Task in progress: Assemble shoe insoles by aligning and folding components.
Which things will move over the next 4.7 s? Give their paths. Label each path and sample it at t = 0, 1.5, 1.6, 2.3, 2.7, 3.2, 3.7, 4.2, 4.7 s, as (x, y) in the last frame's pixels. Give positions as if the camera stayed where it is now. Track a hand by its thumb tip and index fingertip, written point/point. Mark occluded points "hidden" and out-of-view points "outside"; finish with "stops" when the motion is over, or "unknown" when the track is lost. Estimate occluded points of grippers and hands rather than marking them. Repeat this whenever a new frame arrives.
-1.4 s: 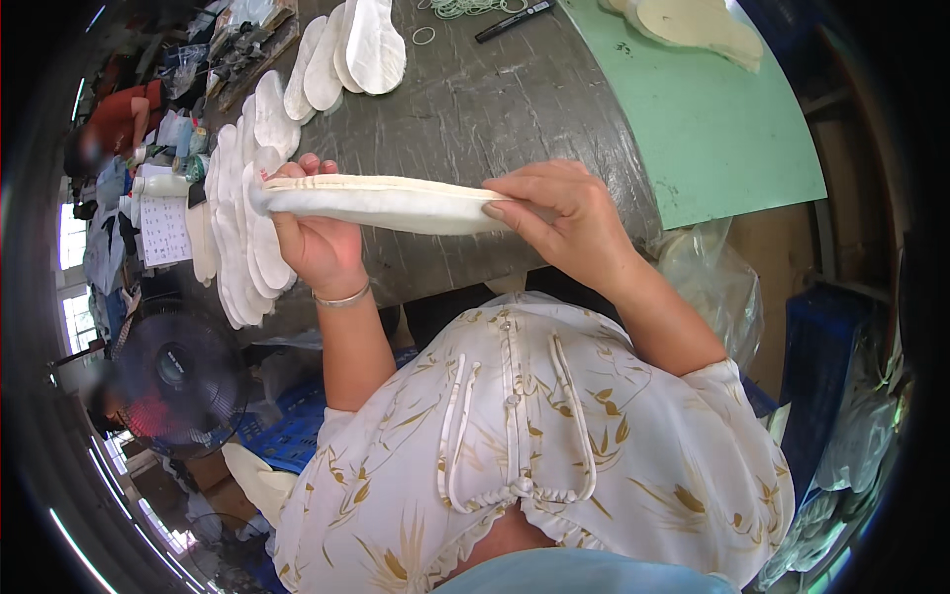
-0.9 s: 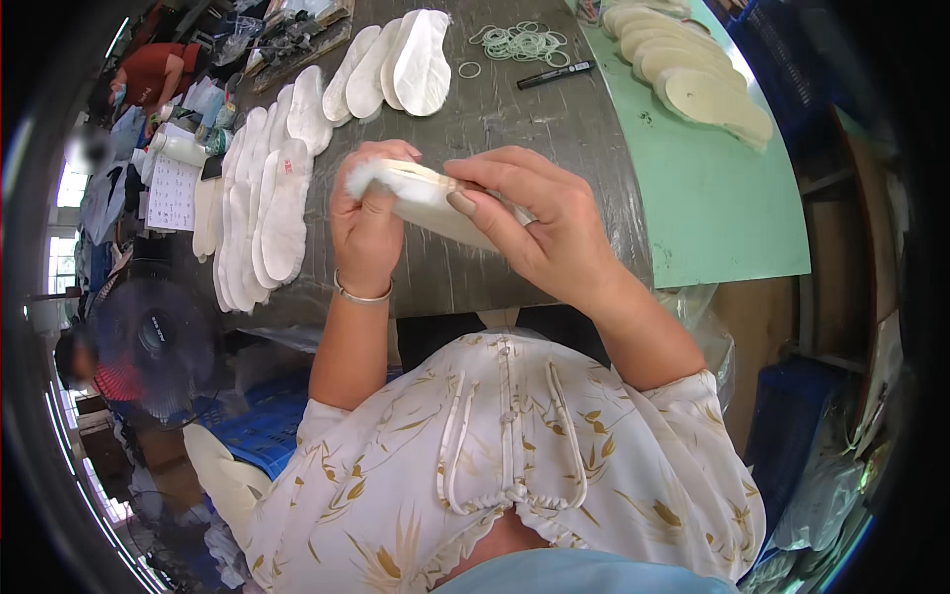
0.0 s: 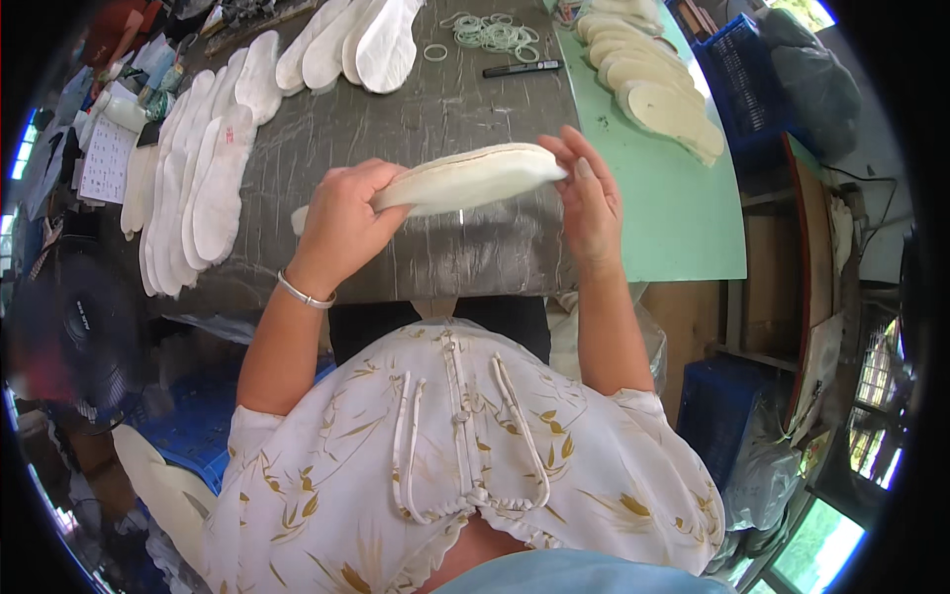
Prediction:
assembled fleece and beige insole: (438, 184) (375, 236) (370, 238) (364, 238) (336, 228) (318, 197) (430, 176) (493, 204) (680, 172)
left hand: (409, 204)/(412, 186) (357, 245)/(358, 231) (358, 246)/(359, 232) (343, 253)/(337, 221) (329, 237)/(323, 213) (354, 204)/(343, 146) (384, 206)/(394, 186) (484, 180)/(498, 185) (440, 196)/(445, 189)
right hand: (572, 164)/(561, 135) (402, 229)/(401, 223) (392, 231)/(392, 224) (372, 234)/(371, 227) (380, 220)/(372, 202) (359, 166)/(344, 150) (503, 158)/(492, 143) (532, 226)/(531, 180) (691, 173)/(686, 161)

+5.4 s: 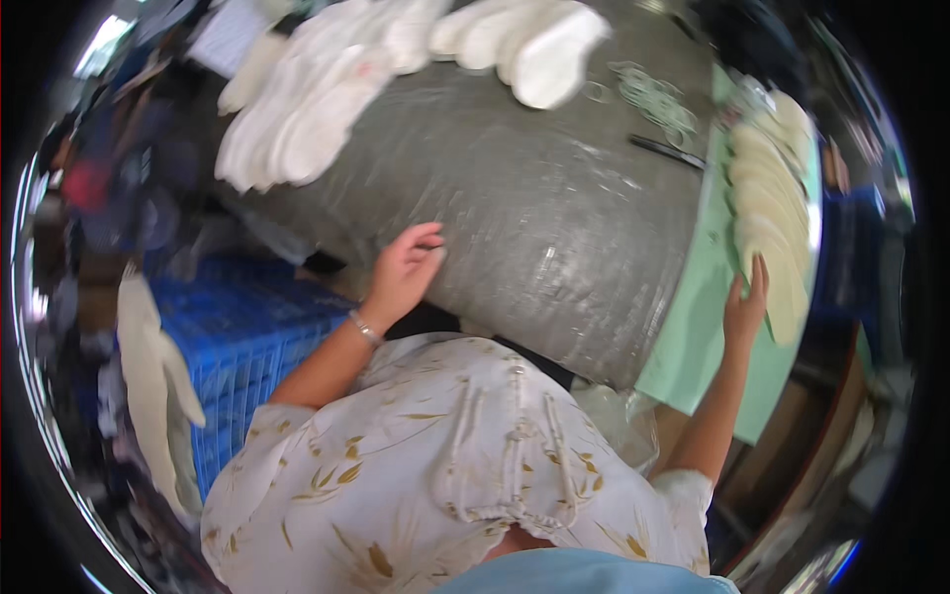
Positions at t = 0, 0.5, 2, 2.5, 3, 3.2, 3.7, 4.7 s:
white fleece insole: (560, 55) (560, 55) (566, 42) (587, 47) (562, 113) (550, 144) (516, 229) (523, 226)
left hand: (435, 256)/(435, 229) (223, 371)/(200, 368) (520, 95)/(524, 71) (515, 86)/(518, 81) (516, 99)/(516, 68) (491, 86)/(481, 70) (399, 168)/(389, 151) (264, 290)/(240, 278)
right hand: (741, 273)/(754, 252) (539, 203)/(523, 181) (569, 81)/(575, 83) (618, 29)/(625, 37) unknown

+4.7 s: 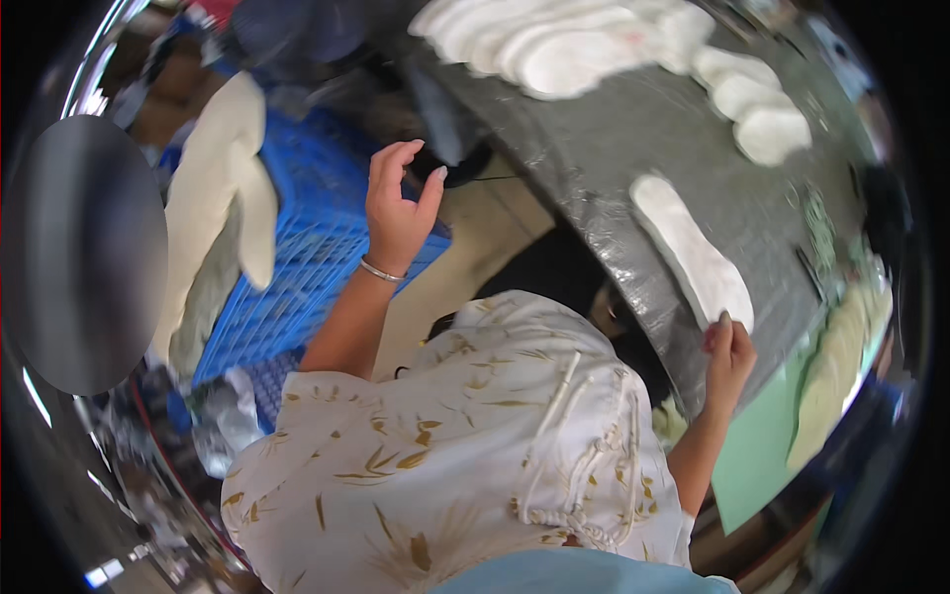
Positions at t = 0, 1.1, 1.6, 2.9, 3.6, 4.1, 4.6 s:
white fleece insole: (693, 255) (716, 287) stops
beige insole marked L: (257, 220) (270, 109) (769, 248) (710, 276) (699, 254) stops
left hand: (438, 174)/(420, 146) (149, 119)/(157, 89) (648, 151)/(665, 117) (636, 198)/(631, 199) (626, 204)/(623, 204) stops
right hand: (724, 315)/(711, 332) (613, 190)/(616, 121) (860, 288)/(874, 252) (769, 382)/(767, 385) (770, 384)/(769, 383) stops

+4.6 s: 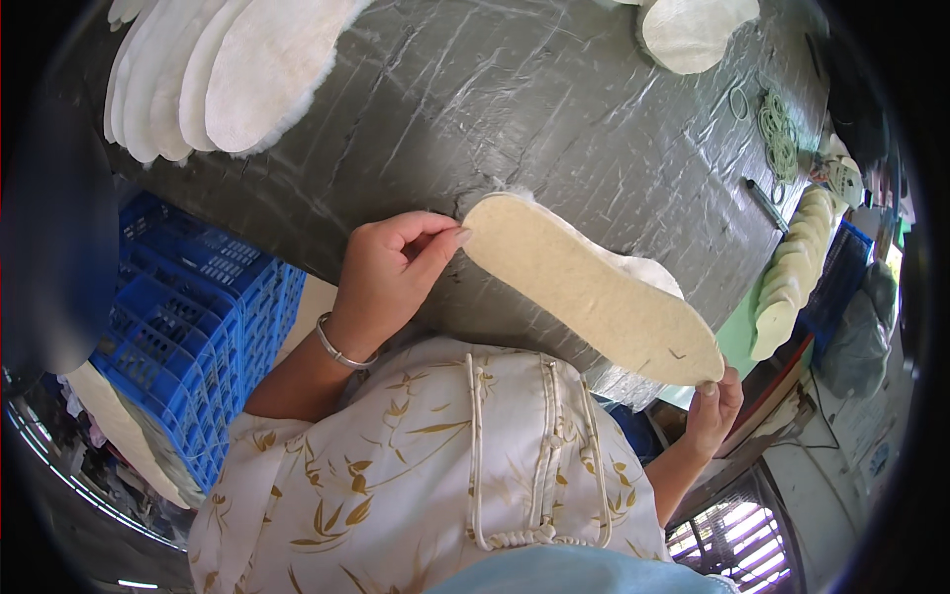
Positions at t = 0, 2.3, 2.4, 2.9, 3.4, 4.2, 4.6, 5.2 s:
white fleece insole: (635, 270) (635, 270) (635, 270) (635, 270) (635, 270) (635, 270) (635, 270) (584, 257)
beige insole marked L: (594, 290) (563, 284) (569, 284) (571, 287) (569, 284) (571, 275) (528, 250) (613, 283)
left hand: (460, 236)/(456, 234) (400, 233)/(398, 242) (401, 229)/(402, 237) (386, 226)/(389, 232) (379, 222)/(382, 227) (383, 214)/(381, 223) (398, 200)/(394, 210) (525, 260)/(534, 216)
right hand: (707, 384)/(706, 370) (664, 339)/(666, 336) (668, 336)/(670, 335) (659, 331)/(662, 329) (656, 324)/(658, 321) (657, 314)/(656, 318) (678, 315)/(671, 312) (668, 315)/(658, 303)

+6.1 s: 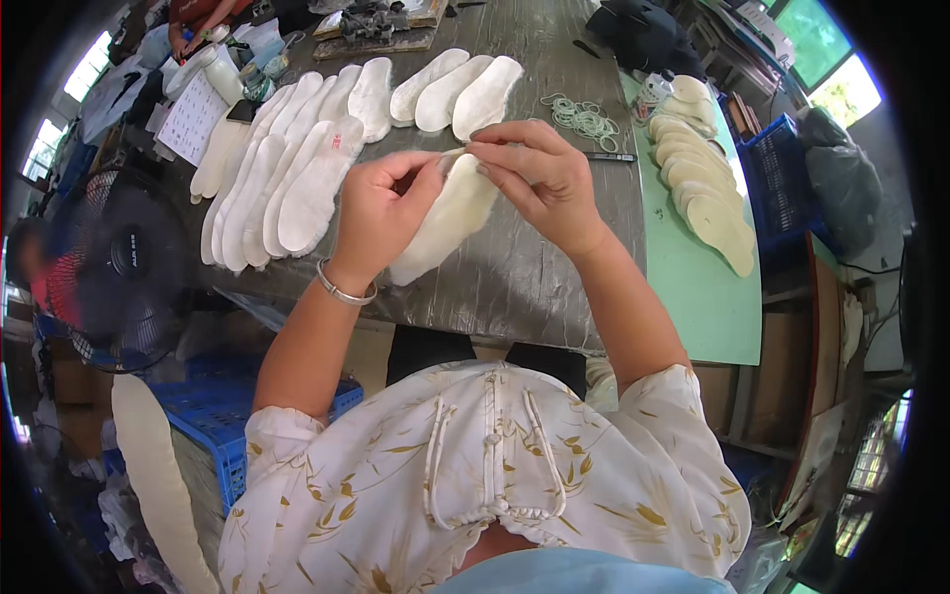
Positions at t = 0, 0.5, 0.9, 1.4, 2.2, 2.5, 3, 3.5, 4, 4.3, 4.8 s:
white fleece insole: (448, 220) (454, 226) (476, 280) (503, 180) (521, 175) (514, 178) (475, 184) (478, 194) stops
beige insole marked L: (454, 153) (413, 148) (418, 138) (505, 105) (534, 94) (523, 104) (492, 128) (493, 142) (490, 148) (491, 148) (488, 140)
left hand: (441, 169)/(447, 164) (389, 82)/(399, 95) (371, 62)/(376, 75) (478, 83)/(491, 87) (497, 115)/(516, 105) (503, 134)/(517, 114) (440, 149)/(445, 122) (453, 160)/(460, 137) (457, 167)/(463, 145) (458, 168)/(464, 145) (458, 159)/(462, 140)
right hand: (486, 172)/(473, 153) (519, 246)/(517, 238) (538, 356)/(519, 355) (564, 158)/(557, 124) (561, 124)/(555, 106) (545, 131)/(551, 103) (537, 171)/(547, 135) (533, 172)/(539, 154) (531, 176)/(538, 165) (529, 179)/(538, 164) (522, 171)/(527, 150)

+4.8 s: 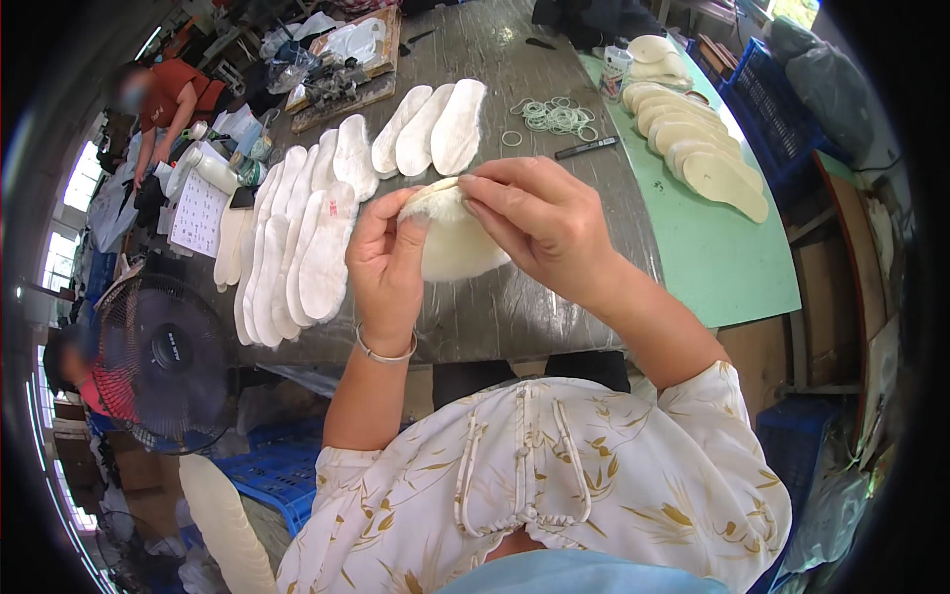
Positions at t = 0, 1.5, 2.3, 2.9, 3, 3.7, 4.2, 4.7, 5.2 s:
white fleece insole: (454, 238) (458, 250) (466, 247) (472, 237) (472, 236) (488, 239) (505, 256) (522, 253) (539, 250)
beige insole marked L: (439, 187) (451, 214) (463, 218) (476, 204) (478, 198) (489, 200) (501, 225) (519, 227) (540, 230)
left hand: (419, 213)/(420, 193) (410, 222)/(413, 202) (394, 219)/(398, 196) (388, 216)/(382, 185) (390, 217)/(383, 186) (405, 222)/(399, 190) (476, 238)/(484, 225) (486, 241)/(495, 228) (499, 236)/(506, 226)
right hand: (479, 206)/(473, 187) (487, 236)/(480, 217) (497, 244)/(483, 224) (511, 240)/(509, 224) (507, 232)/(512, 216) (520, 221)/(527, 221) (525, 244)/(528, 234) (536, 239)/(539, 232) (568, 241)/(568, 214)

